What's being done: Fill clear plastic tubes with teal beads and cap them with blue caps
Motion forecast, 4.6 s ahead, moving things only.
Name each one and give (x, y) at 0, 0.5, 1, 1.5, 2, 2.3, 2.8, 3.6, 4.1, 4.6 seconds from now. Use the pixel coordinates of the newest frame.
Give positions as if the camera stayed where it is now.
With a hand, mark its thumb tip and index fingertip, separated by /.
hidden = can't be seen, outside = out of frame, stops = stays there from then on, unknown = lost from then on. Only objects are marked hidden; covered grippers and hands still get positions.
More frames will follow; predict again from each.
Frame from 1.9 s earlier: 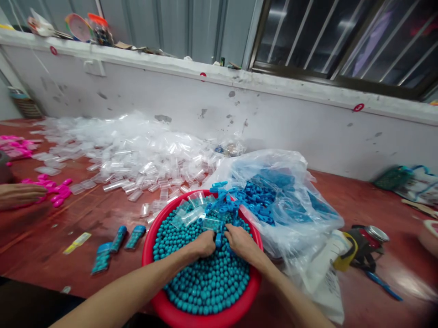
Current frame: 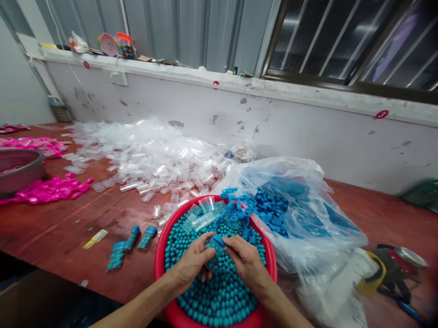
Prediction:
clear plastic tube with teal beads: (211, 253) (208, 259) (202, 257) (206, 261) (210, 267) (210, 268) (181, 265) (134, 260) stops
blue plastic cap: (218, 241) (213, 246) (207, 243) (213, 251) (211, 248) (210, 249) (186, 251) (145, 254) stops
clear plastic tube with teal beads: hidden hidden hidden hidden hidden hidden (222, 244) (220, 249) (225, 246) (221, 253)
blue plastic cap: hidden hidden hidden hidden hidden hidden (243, 260) (242, 256) (241, 254) (227, 241)
left hand: (219, 248)/(218, 234) (218, 248)/(216, 242) (207, 241)/(207, 237) (213, 257)/(215, 247) (216, 254)/(217, 243) (215, 254)/(217, 248) (150, 236)/(152, 224) (219, 255)/(217, 256) (229, 247)/(227, 247) (229, 247)/(227, 243)
right hand: (227, 248)/(217, 240) (225, 256)/(214, 249) (226, 243)/(226, 234) (221, 243)/(225, 224) (203, 281)/(209, 241) (197, 285)/(207, 242) (243, 266)/(241, 257) (243, 244)/(237, 244) (233, 238)/(228, 235) (232, 242)/(222, 241)

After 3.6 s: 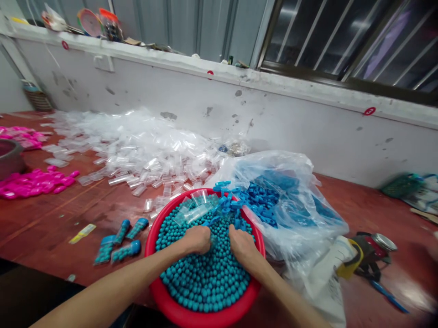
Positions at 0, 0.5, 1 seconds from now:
blue plastic cap: (233, 247) (232, 244) (218, 233)
left hand: (211, 246)/(208, 248) (220, 238)/(219, 239) (220, 238)/(219, 235)
right hand: (234, 235)/(229, 236) (225, 229)/(221, 227) (223, 234)/(214, 233)

